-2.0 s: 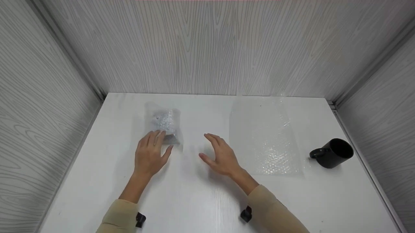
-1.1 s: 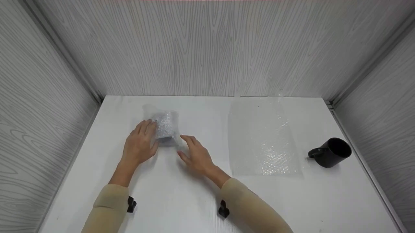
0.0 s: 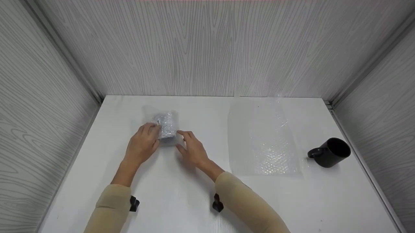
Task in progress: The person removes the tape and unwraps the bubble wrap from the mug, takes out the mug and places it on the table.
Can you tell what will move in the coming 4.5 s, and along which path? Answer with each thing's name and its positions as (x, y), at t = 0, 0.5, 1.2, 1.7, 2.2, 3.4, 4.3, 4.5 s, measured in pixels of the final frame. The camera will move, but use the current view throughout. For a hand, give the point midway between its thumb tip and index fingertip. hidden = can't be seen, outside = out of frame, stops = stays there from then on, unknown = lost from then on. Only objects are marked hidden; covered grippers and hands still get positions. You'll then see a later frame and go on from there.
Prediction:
bubble wrap sheet: (163, 126) (167, 126) (173, 129) (177, 131) (180, 134) (183, 136) stops
dark blue mug: (165, 128) (169, 129) (175, 132) (179, 135) (182, 137) (186, 139) stops
left hand: (155, 129) (160, 131) (166, 134) (169, 137) (172, 140) (182, 143) stops
right hand: (174, 135) (179, 135) (186, 138) (190, 140) (193, 143) (198, 136) (188, 126) (187, 127)

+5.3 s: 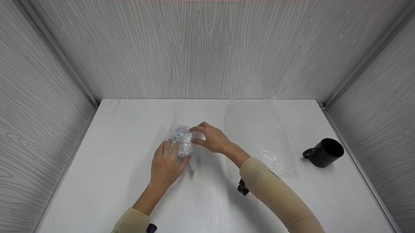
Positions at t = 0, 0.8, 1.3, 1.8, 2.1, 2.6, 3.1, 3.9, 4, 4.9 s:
left hand: (181, 146) (179, 143) (179, 142) (181, 141) (180, 141) (176, 142) (171, 146) (175, 151) (176, 151) (179, 155)
right hand: (188, 133) (194, 137) (195, 140) (196, 143) (195, 143) (199, 147) (199, 149) (192, 150) (192, 150) (189, 148)

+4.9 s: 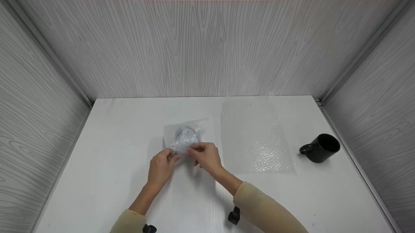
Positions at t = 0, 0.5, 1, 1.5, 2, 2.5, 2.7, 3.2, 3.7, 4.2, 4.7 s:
right hand: (185, 147) (183, 148) (183, 149) (182, 150) (183, 151) (183, 151) (183, 152) (182, 149) (183, 146) (183, 142) (183, 136)

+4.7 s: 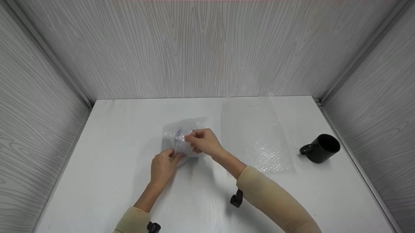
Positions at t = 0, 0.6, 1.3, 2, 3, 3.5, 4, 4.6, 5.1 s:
left hand: (177, 154) (177, 154) (177, 154) (177, 154) (175, 149) (167, 138) (170, 135) stops
right hand: (184, 137) (183, 128) (185, 118) (191, 127) (190, 133) (190, 134) (190, 135) (191, 136) (193, 140)

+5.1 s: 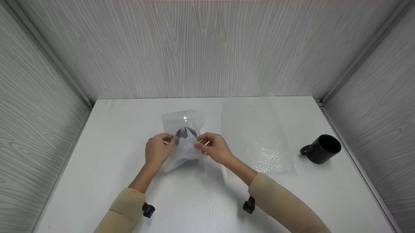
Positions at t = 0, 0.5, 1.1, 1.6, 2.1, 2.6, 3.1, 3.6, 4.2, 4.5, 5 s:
right hand: (193, 140) (195, 145) (197, 158) (197, 172) (196, 179) (195, 177) (191, 158) (186, 146) (185, 136) stops

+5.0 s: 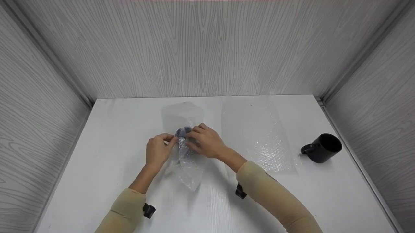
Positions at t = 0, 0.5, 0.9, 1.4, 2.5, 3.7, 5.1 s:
right hand: (183, 137) (183, 138) (183, 138) (183, 138) (188, 136) (197, 138) (214, 143)

